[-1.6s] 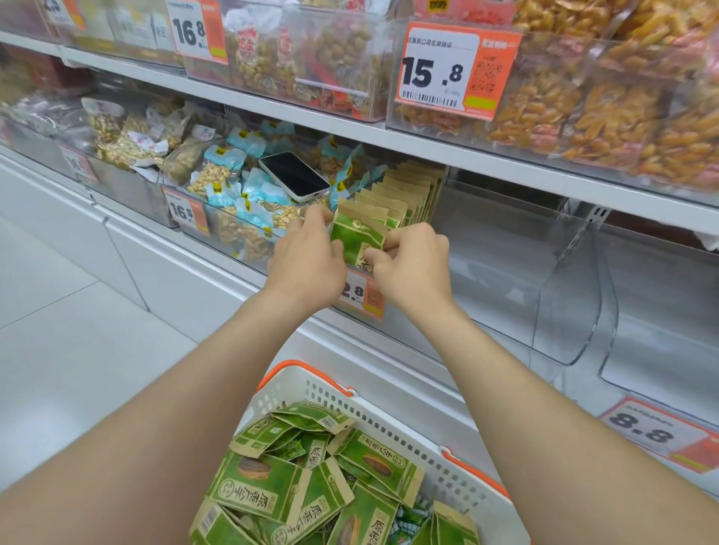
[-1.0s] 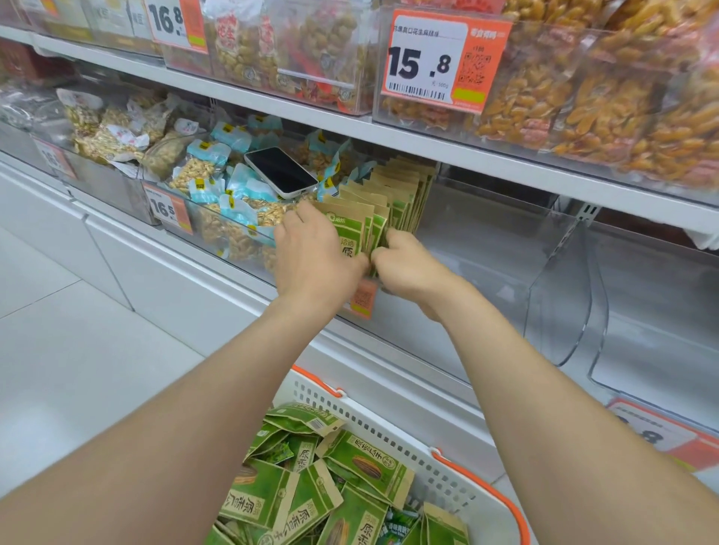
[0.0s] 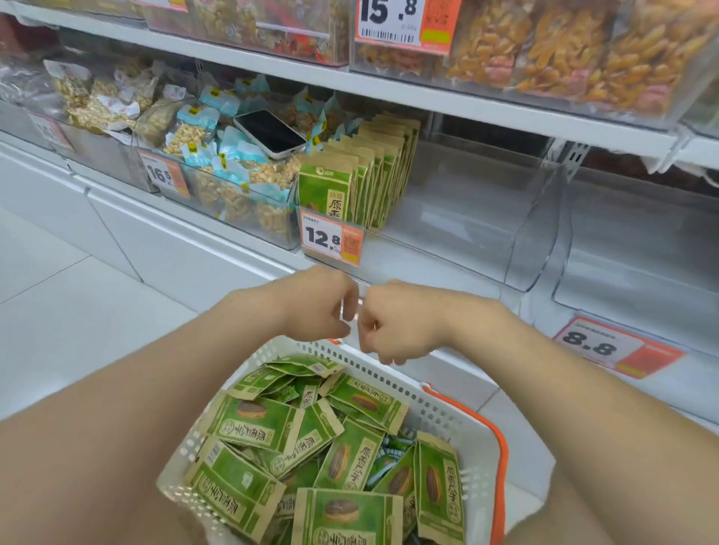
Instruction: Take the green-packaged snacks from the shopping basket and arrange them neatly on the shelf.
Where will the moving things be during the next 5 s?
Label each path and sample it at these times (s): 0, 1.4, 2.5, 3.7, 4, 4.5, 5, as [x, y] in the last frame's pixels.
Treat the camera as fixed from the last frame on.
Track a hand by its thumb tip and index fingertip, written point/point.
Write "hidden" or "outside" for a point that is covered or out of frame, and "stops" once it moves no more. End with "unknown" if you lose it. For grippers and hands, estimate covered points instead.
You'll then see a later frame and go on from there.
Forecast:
green sunflower seed packet: [343, 520] [461, 363] [438, 180] [426, 159] stops
left hand: [344, 327]/[347, 317] [422, 334]/[407, 333] [377, 188]/[367, 153] [361, 203]/[337, 139] [358, 206]/[326, 138] [367, 210]/[326, 130] [348, 327]/[350, 313]
right hand: [381, 334]/[378, 353] [469, 345]/[465, 324] [471, 166]/[479, 166] [410, 188]/[423, 186] [382, 183]/[381, 177] [381, 212]/[377, 204] [380, 311]/[392, 327]

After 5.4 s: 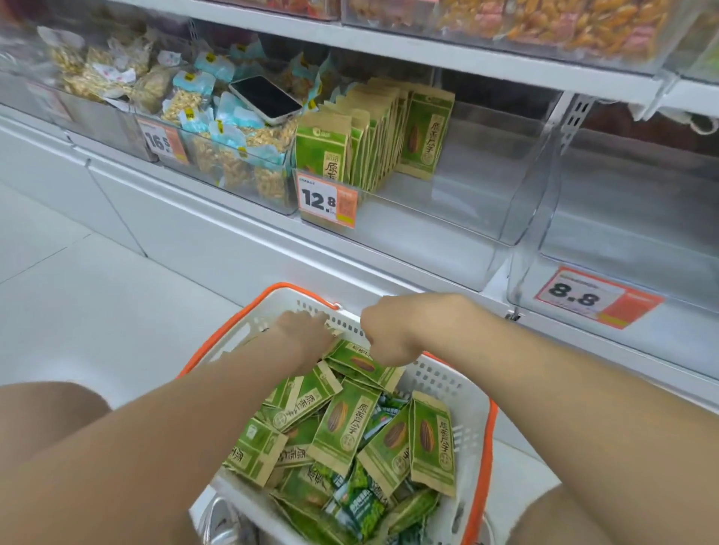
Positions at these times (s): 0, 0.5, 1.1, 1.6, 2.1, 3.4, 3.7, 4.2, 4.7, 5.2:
green sunflower seed packet: [316, 325] [327, 321] [366, 220] [392, 184] [408, 162] [422, 130] stops
green sunflower seed packet: [433, 443] [433, 443] [433, 443] [433, 443] [433, 443] [433, 443] [433, 443] [434, 444] [417, 438] [365, 278]
left hand: [304, 351]/[318, 342] [315, 317]/[329, 322] [313, 201]/[319, 197] [366, 200]/[358, 175] [367, 155]/[351, 146] [347, 171]/[363, 165] [347, 161]/[357, 160] [348, 352]/[365, 368] [354, 365]/[370, 368] [369, 312]/[373, 286]
right hand: [388, 338]/[394, 345] [374, 307]/[389, 314] [372, 255]/[384, 236] [421, 143]/[420, 136] [410, 148]/[409, 162] [416, 161]/[415, 162] [408, 148]/[394, 154] [419, 411]/[416, 416] [405, 430]/[404, 427] [391, 253]/[412, 253]

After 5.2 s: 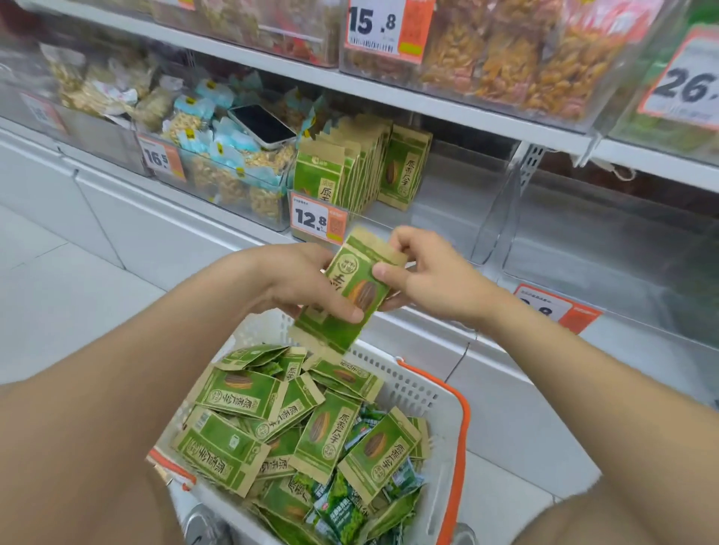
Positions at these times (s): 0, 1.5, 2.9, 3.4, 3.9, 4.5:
green sunflower seed packet: [349, 292] [412, 177] [399, 168] stops
green sunflower seed packet: [345, 376] [345, 376] [345, 376] [345, 376] [353, 382] [369, 303]
left hand: [358, 319]/[361, 296] [373, 213]/[373, 209] [342, 303]/[341, 304] [320, 417]/[351, 395] [342, 388]/[369, 383] [330, 267]/[346, 259]
right hand: [378, 267]/[396, 267] [438, 150]/[430, 164] [355, 237]/[360, 249] [373, 338]/[380, 346] [378, 324]/[374, 331] [421, 358]/[370, 277]

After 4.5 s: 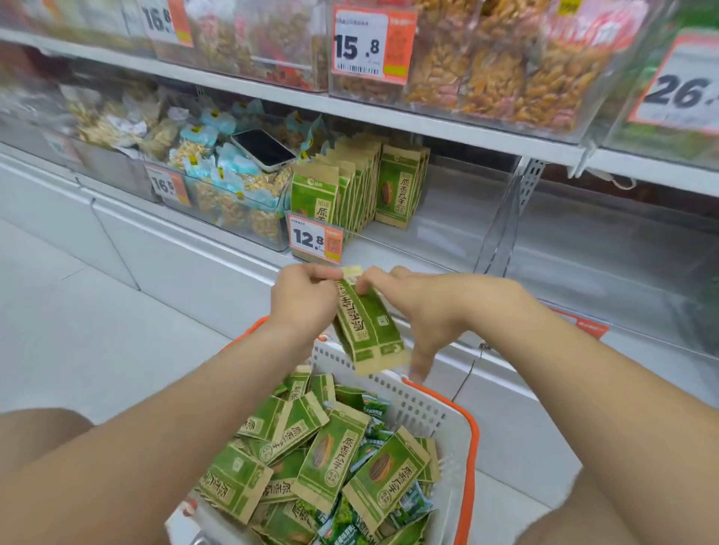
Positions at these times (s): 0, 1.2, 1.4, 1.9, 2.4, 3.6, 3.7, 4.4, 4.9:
green sunflower seed packet: [366, 321] [400, 197] [400, 194] [393, 191] stops
green sunflower seed packet: [292, 427] [292, 427] [292, 427] [292, 427] [292, 427] [297, 431] [292, 434] [375, 317] [370, 254]
left hand: [326, 287]/[342, 278] [350, 219]/[346, 216] [343, 213]/[336, 176] [337, 212]/[337, 171] [340, 213]/[337, 169] [308, 411]/[322, 405] [315, 408]/[317, 407] [359, 253]/[354, 249] [347, 231]/[350, 232]
right hand: [417, 379]/[365, 296] [412, 174]/[406, 191] [408, 180]/[417, 178] [398, 188]/[412, 191] [389, 221]/[387, 206] [345, 373]/[340, 368] [345, 371]/[344, 369] [375, 299]/[374, 305] [373, 232]/[372, 243]

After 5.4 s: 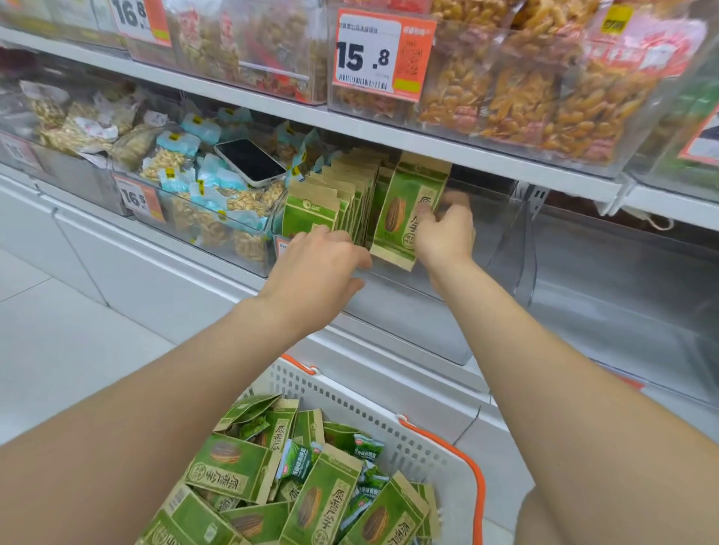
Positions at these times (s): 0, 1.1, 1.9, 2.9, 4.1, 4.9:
green sunflower seed packet: [409, 210] [389, 208] [389, 208] hidden [360, 277] hidden
green sunflower seed packet: [247, 410] [247, 410] [250, 410] [338, 285] [364, 260] [382, 225]
left hand: [364, 274]/[373, 254] [329, 302]/[328, 293] [226, 422]/[235, 405] [315, 255]/[316, 262] [330, 241]/[338, 235] [332, 239]/[339, 235]
right hand: [427, 202]/[435, 198] [365, 246]/[363, 257] [298, 390]/[310, 397] [362, 298]/[361, 290] [367, 264]/[374, 258] [375, 241]/[425, 217]

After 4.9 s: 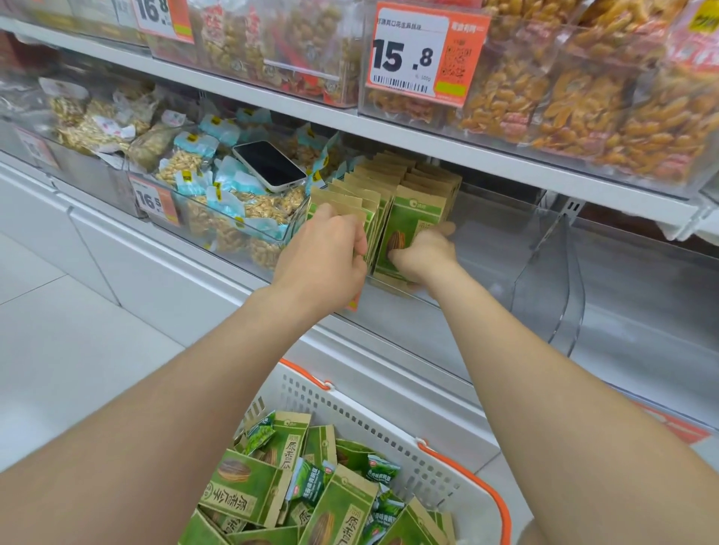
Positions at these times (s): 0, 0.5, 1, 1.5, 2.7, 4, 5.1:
green sunflower seed packet: [407, 236] [408, 232] [433, 240] stops
green sunflower seed packet: [339, 511] [339, 511] [339, 511] [328, 534] [389, 394] [404, 235] [400, 243]
left hand: [356, 252]/[364, 248] [357, 254]/[363, 248] [357, 327]/[354, 320] [336, 497]/[335, 485] [400, 343]/[391, 340] [344, 282]/[386, 266] [356, 317]/[381, 272]
right hand: [399, 252]/[452, 229] [388, 248]/[425, 249] [380, 262]/[379, 268] [389, 470]/[402, 465] [421, 390]/[429, 377] [422, 245]/[431, 241] [407, 264]/[413, 249]

